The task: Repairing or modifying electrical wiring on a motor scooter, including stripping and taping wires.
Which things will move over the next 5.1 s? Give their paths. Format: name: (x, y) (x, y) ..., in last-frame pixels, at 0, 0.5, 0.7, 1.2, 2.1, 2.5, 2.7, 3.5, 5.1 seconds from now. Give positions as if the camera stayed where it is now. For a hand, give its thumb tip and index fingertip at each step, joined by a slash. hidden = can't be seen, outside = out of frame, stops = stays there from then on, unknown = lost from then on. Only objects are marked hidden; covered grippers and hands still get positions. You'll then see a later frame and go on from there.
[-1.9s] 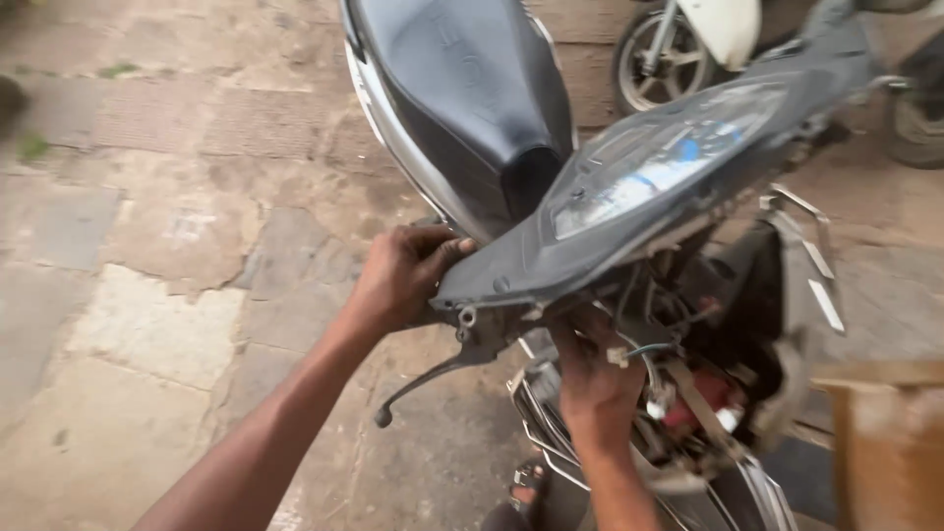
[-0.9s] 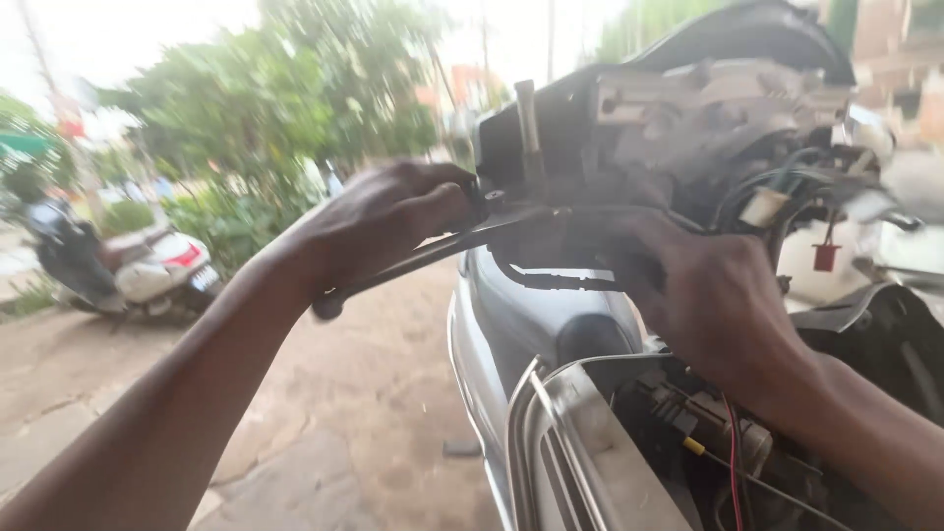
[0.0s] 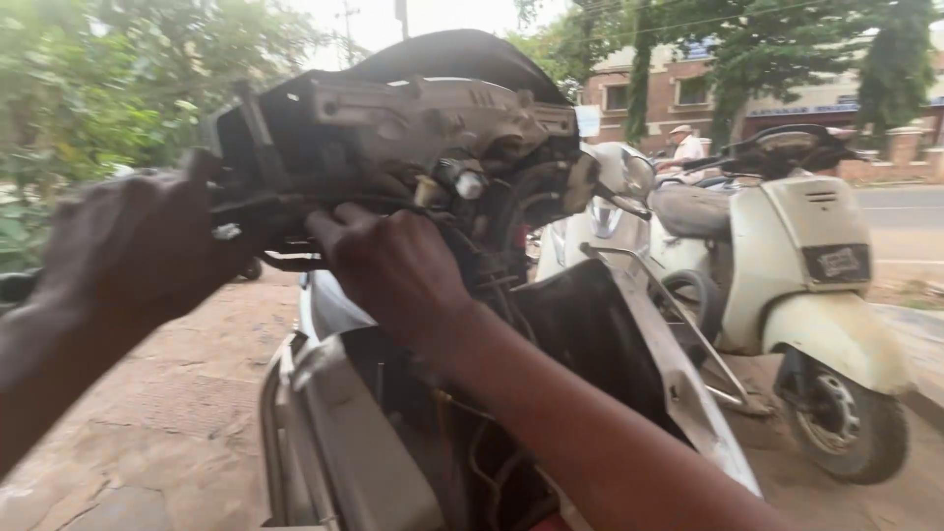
black-sleeved wire with red connector: (443, 406) (519, 370) (516, 382) (501, 382) (480, 401) (508, 389) (522, 382) hidden (395, 292)
left hand: (273, 237)/(196, 188) (280, 198)/(246, 155) (292, 224)/(311, 206) (292, 242)/(307, 228) (291, 291)/(293, 278) (290, 274)/(278, 245) (288, 279)/(271, 234) (273, 263)/(308, 255) (255, 243)/(265, 203)
right hand: (340, 241)/(330, 227) (406, 208)/(402, 191) (397, 218)/(408, 216) (396, 212)/(404, 238) (359, 244)/(325, 208) (387, 248)/(369, 225) (400, 231)/(412, 215) (358, 286)/(362, 258) (377, 270)/(365, 258)

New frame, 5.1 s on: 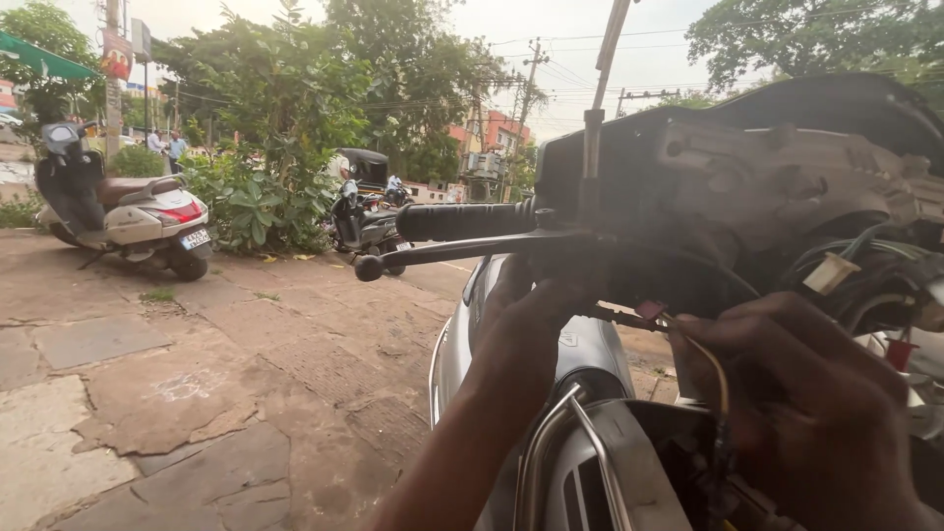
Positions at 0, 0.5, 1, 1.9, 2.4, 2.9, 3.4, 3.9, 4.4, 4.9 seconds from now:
black-sleeved wire with red connector: (718, 383) (769, 355) (664, 398) (619, 418) (632, 398) (632, 371) (633, 353) (639, 355) (654, 352) (644, 351)
left hand: (575, 280)/(575, 240) (554, 274)/(555, 239) (609, 383)/(626, 328) (608, 417)/(594, 417) (623, 392)/(608, 391) (595, 369)/(586, 362) (564, 293)/(579, 267) (578, 294)/(599, 271) (589, 298)/(607, 286) (582, 292)/(601, 284)
right hand: (696, 350)/(688, 333) (794, 343)/(781, 337) (701, 444)/(683, 401) unknown

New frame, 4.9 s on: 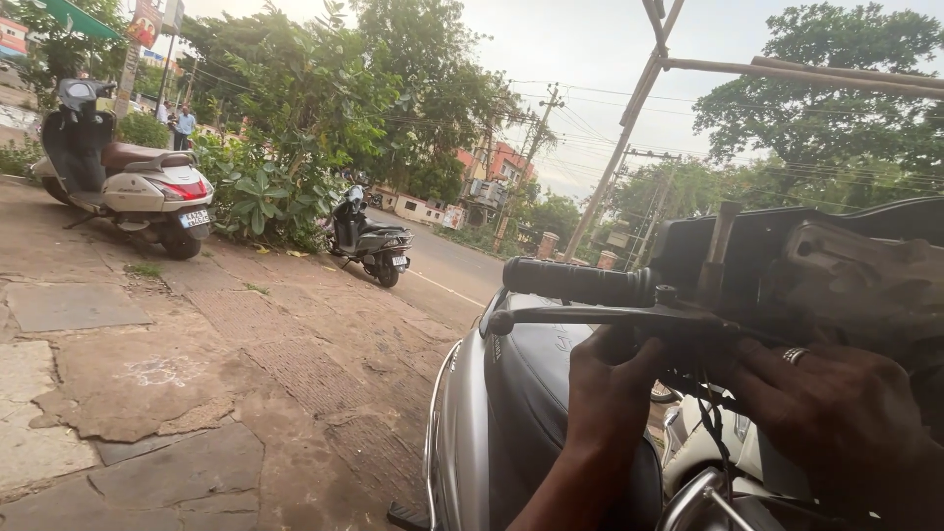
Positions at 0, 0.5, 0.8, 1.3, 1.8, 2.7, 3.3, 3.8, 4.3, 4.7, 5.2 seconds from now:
black-sleeved wire with red connector: (711, 416) (692, 421) (700, 420) (700, 423) (695, 419) (690, 422) (697, 425) (714, 411) (722, 401) (700, 389) (680, 381)
left hand: (668, 343)/(685, 338) (656, 342)/(675, 332) (645, 337)/(667, 324) (648, 335)/(667, 328) (650, 340)/(665, 330) (655, 328)/(609, 311) (662, 366)/(668, 349) (681, 352)/(676, 369) (693, 332)/(707, 340) (674, 335)/(674, 352) (667, 329)/(666, 344)
right hand: (760, 398)/(725, 363) (761, 416)/(710, 355) (748, 412)/(684, 335) (740, 421)/(686, 344) (761, 423)/(676, 355) (759, 408)/(729, 377) (757, 392)/(726, 366) (763, 377)/(723, 350) (755, 395)/(707, 342) (743, 404)/(734, 361) (738, 387)/(739, 339)

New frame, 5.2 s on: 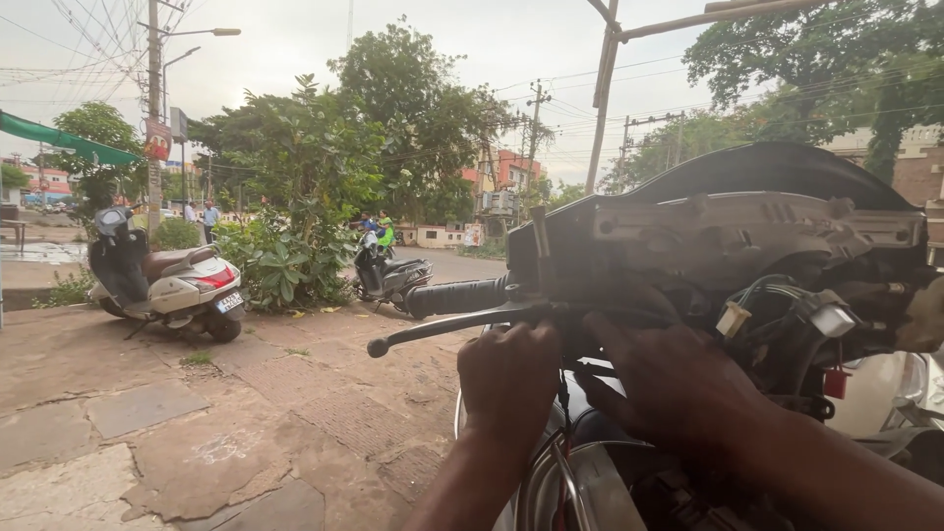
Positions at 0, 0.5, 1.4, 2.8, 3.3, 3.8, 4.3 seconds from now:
black-sleeved wire with red connector: (563, 391) (572, 404) (562, 457) hidden hidden (529, 417) (511, 411)
left hand: (541, 345)/(541, 359) (542, 352)/(543, 373) (481, 356)/(482, 336) (471, 350)/(485, 340) (472, 352)/(483, 344) (470, 349)/(479, 344) (461, 348)/(483, 352)
right hand: (589, 387)/(593, 338) (557, 359)/(588, 362) (534, 359)/(541, 351) (474, 357)/(509, 361) (500, 361)/(536, 369) (538, 363)/(564, 362) (531, 394)/(568, 390)

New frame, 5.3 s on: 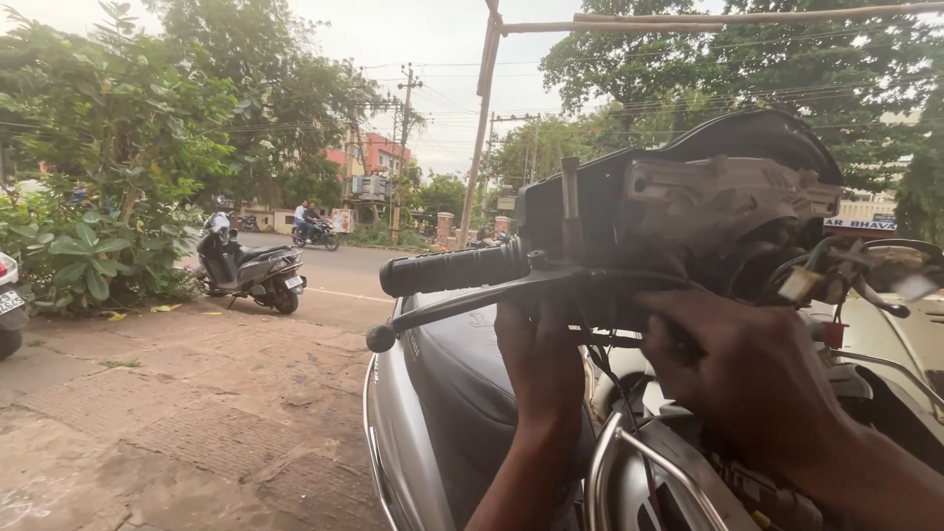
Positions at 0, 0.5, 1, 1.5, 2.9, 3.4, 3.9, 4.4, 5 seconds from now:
black-sleeved wire with red connector: (608, 369) (634, 358) (749, 394) (749, 403) (759, 369) (783, 368) (785, 364) (778, 319) (801, 225)
left hand: (558, 294)/(573, 293) (597, 315)/(558, 312) (617, 320)/(630, 295) (663, 317)/(646, 321) (706, 320)/(665, 304) (699, 322)/(656, 294) (711, 321)/(696, 269) (699, 310)/(683, 287) (810, 295)/(787, 282)
right hand: (646, 345)/(647, 317) (638, 344)/(638, 346) (832, 401)/(819, 386) (801, 392)/(777, 353) (782, 396)/(769, 380) (862, 364)/(852, 359) (845, 356)/(845, 366) (835, 312)/(836, 316) (832, 199)/(811, 205)

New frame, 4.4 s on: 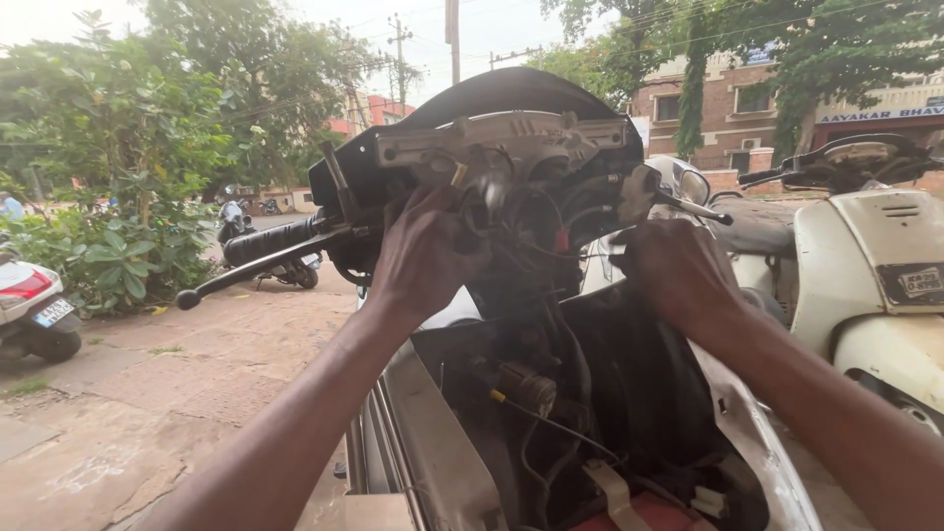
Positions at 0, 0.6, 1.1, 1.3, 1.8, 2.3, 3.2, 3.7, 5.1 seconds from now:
black-sleeved wire with red connector: (568, 254) (545, 172) (561, 182) (583, 230) (515, 167) (534, 178) (556, 185) (569, 197) (538, 235)
left hand: (492, 254)/(481, 237) (538, 232)/(543, 222) (551, 208)/(556, 205) (558, 235)/(553, 222) (527, 242)/(529, 224) (503, 206)/(516, 206) (510, 226)/(509, 223) (552, 264)/(536, 247) (528, 272)/(518, 257)
right hand: (621, 241)/(629, 244) (566, 144)/(570, 150) (597, 264)/(561, 224) (607, 246)/(581, 226) (529, 182)/(525, 209) (551, 227)/(542, 219) (542, 261)/(536, 244) stops

